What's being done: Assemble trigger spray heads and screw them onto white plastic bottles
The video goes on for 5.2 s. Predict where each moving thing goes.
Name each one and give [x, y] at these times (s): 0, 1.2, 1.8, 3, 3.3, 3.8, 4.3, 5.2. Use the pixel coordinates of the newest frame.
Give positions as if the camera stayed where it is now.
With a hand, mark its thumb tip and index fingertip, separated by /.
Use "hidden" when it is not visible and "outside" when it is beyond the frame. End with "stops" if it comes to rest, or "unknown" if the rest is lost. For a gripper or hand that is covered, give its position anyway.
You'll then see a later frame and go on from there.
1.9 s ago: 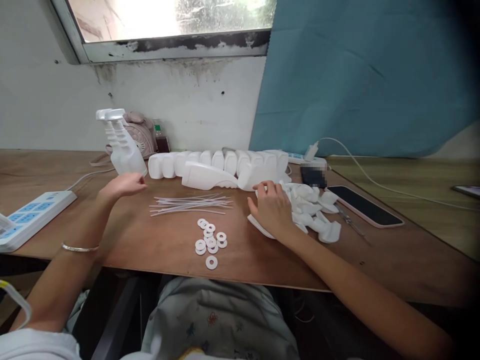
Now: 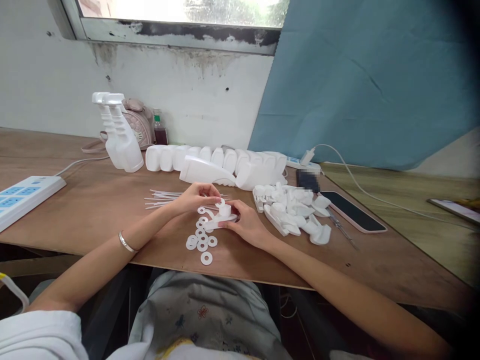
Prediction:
white trigger spray head: [223, 216] [222, 214] [218, 212] [224, 210] [225, 204] [219, 204] [211, 208] [211, 208]
thin white dip tube: hidden hidden hidden hidden hidden [190, 194] [194, 177] [194, 155]
left hand: [223, 200]/[220, 200] [224, 221]/[221, 215] [223, 219]/[223, 214] [215, 207]/[221, 198] [190, 209]/[185, 204] [186, 201]/[181, 202] [199, 166]/[203, 160] [207, 178]/[206, 171]
right hand: [219, 224]/[223, 206] [223, 223]/[227, 217] [223, 222]/[226, 215] [224, 217]/[229, 200] [229, 210]/[233, 194] [223, 211]/[225, 197] [214, 215]/[213, 201] [215, 216]/[216, 204]

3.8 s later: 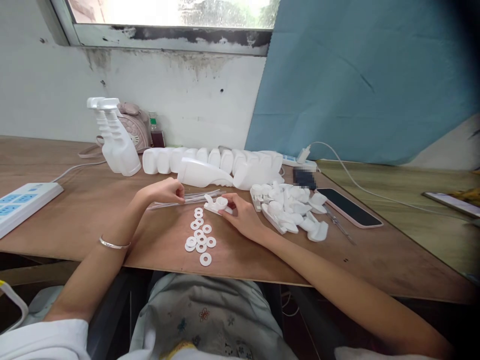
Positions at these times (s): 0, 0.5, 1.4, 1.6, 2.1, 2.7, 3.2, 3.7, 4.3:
white ring washer: [221, 203] [211, 208] [214, 207] [214, 207] [214, 208] [214, 208] hidden hidden hidden
thin white dip tube: [187, 196] [191, 179] [190, 157] [191, 158] [191, 160] [230, 151] [235, 158] [234, 153] [195, 149]
left hand: [184, 203]/[179, 204] [195, 168]/[200, 162] [203, 180]/[203, 172] [205, 182]/[205, 174] [205, 182]/[204, 173] [221, 200]/[218, 199] [216, 204]/[215, 205] [220, 204]/[219, 204] [156, 158]/[149, 149]
right hand: [222, 211]/[222, 198] [213, 216]/[211, 202] [213, 217]/[214, 205] [213, 217]/[214, 205] [213, 217]/[214, 205] [214, 216]/[213, 203] [213, 216]/[213, 204] [212, 216]/[215, 206] [220, 212]/[223, 205]

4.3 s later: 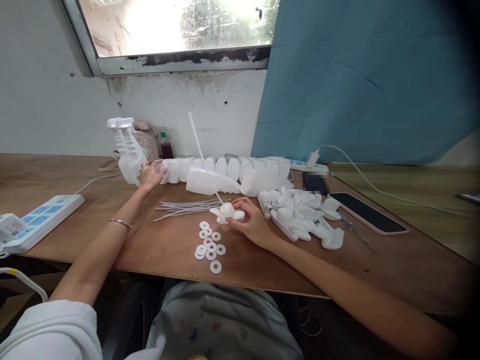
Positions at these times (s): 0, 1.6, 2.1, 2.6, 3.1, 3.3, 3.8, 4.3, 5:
white trigger spray head: [228, 213] [263, 193] [249, 202] [247, 208] [252, 204] [251, 204] [250, 204] [252, 205] [246, 195]
thin white dip tube: [203, 160] [214, 176] hidden hidden hidden hidden hidden hidden hidden
white plastic bottle: [161, 171] [145, 166] [192, 178] [193, 184] [197, 183] [197, 183] [197, 183] [197, 183] [191, 180]
left hand: [167, 169]/[160, 161] [119, 157]/[121, 160] [171, 160]/[167, 164] [172, 166]/[167, 171] [172, 168]/[170, 171] [172, 168]/[170, 170] [173, 169]/[170, 171] [173, 169]/[170, 171] [169, 166]/[166, 170]
right hand: [228, 219]/[231, 212] [254, 192]/[257, 189] [241, 206]/[245, 196] [239, 205]/[241, 207] [243, 201]/[247, 202] [240, 204]/[247, 196] [238, 208]/[244, 198] [239, 206]/[246, 197] [246, 205]/[248, 185]

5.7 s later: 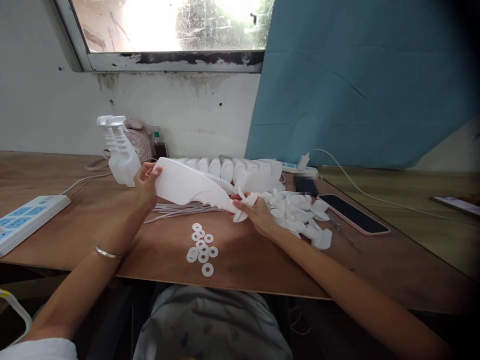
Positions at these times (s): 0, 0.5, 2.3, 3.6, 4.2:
white trigger spray head: [245, 205] [247, 198] [94, 130] [132, 123] [132, 123]
white plastic bottle: [187, 184] [190, 183] [117, 187] [142, 166] [142, 166]
left hand: [160, 168]/[157, 169] [164, 167]/[161, 173] [126, 163]/[109, 166] unknown
right hand: [233, 201]/[233, 199] [239, 199]/[239, 196] [233, 208]/[228, 207] [240, 209]/[242, 197] [245, 207]/[238, 202]

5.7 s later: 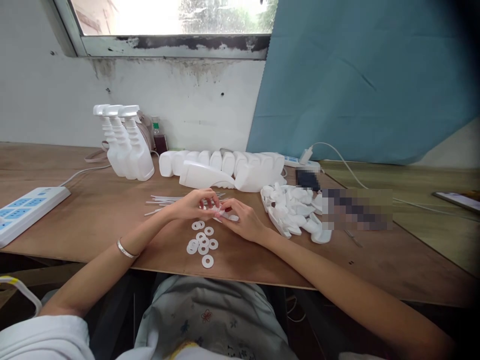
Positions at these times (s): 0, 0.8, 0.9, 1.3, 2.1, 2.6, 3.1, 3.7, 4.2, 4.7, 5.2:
white ring washer: [215, 209] [220, 209] [220, 208] [219, 210] [225, 201] [223, 203] [222, 203] [221, 205] [219, 207] hidden hidden
thin white dip tube: hidden hidden hidden hidden [193, 201] [189, 186] [192, 167] [177, 162] [185, 165] [206, 162] [208, 168]
left hand: [220, 216]/[218, 210] [218, 220]/[217, 208] [218, 220]/[218, 209] [219, 219]/[221, 210] [193, 205]/[190, 202] [191, 186]/[192, 187] [201, 180]/[199, 179] [212, 194]/[212, 192] [218, 196]/[217, 199] [221, 200]/[221, 202] [220, 201]/[221, 203]
right hand: [220, 217]/[222, 212] [221, 218]/[221, 209] [221, 219]/[222, 206] [221, 219]/[224, 203] [227, 208]/[230, 198] [225, 210]/[227, 199] [224, 211]/[223, 199] [221, 213]/[222, 202] stops

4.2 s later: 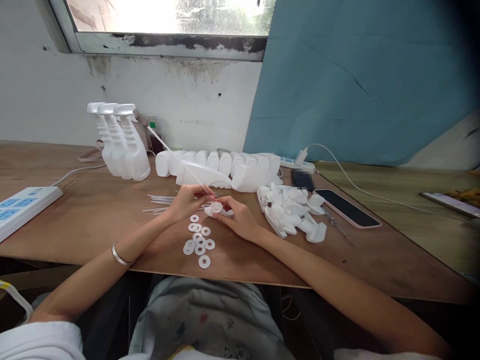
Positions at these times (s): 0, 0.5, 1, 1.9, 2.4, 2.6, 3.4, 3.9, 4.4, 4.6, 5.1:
white trigger spray head: [216, 210] [218, 211] [218, 211] [225, 203] [233, 197] [233, 197] [231, 198] [242, 195] [244, 194] stops
thin white dip tube: [181, 165] [203, 162] [205, 168] [179, 166] [196, 156] [196, 162] [194, 164] [202, 170] [230, 186] hidden hidden
white plastic bottle: [162, 164] [162, 164] [162, 164] [162, 165] [118, 134] [116, 140] [117, 148] [128, 156] [185, 169] [186, 171] [189, 180]
left hand: [215, 197]/[214, 199] [218, 200]/[218, 202] [217, 201]/[218, 203] [164, 167]/[160, 155] [87, 127]/[77, 113] [76, 136]/[75, 129] [80, 145]/[79, 138] [93, 144]/[94, 138] [158, 150]/[158, 150] [160, 154]/[157, 159] [163, 163]/[160, 168]
right hand: [216, 214]/[215, 203] [216, 214]/[216, 203] [216, 213]/[215, 203] [223, 208]/[225, 201] [230, 199]/[233, 194] [230, 200]/[233, 196] [229, 202]/[232, 197] [237, 195]/[241, 190] [235, 195]/[242, 189] unknown

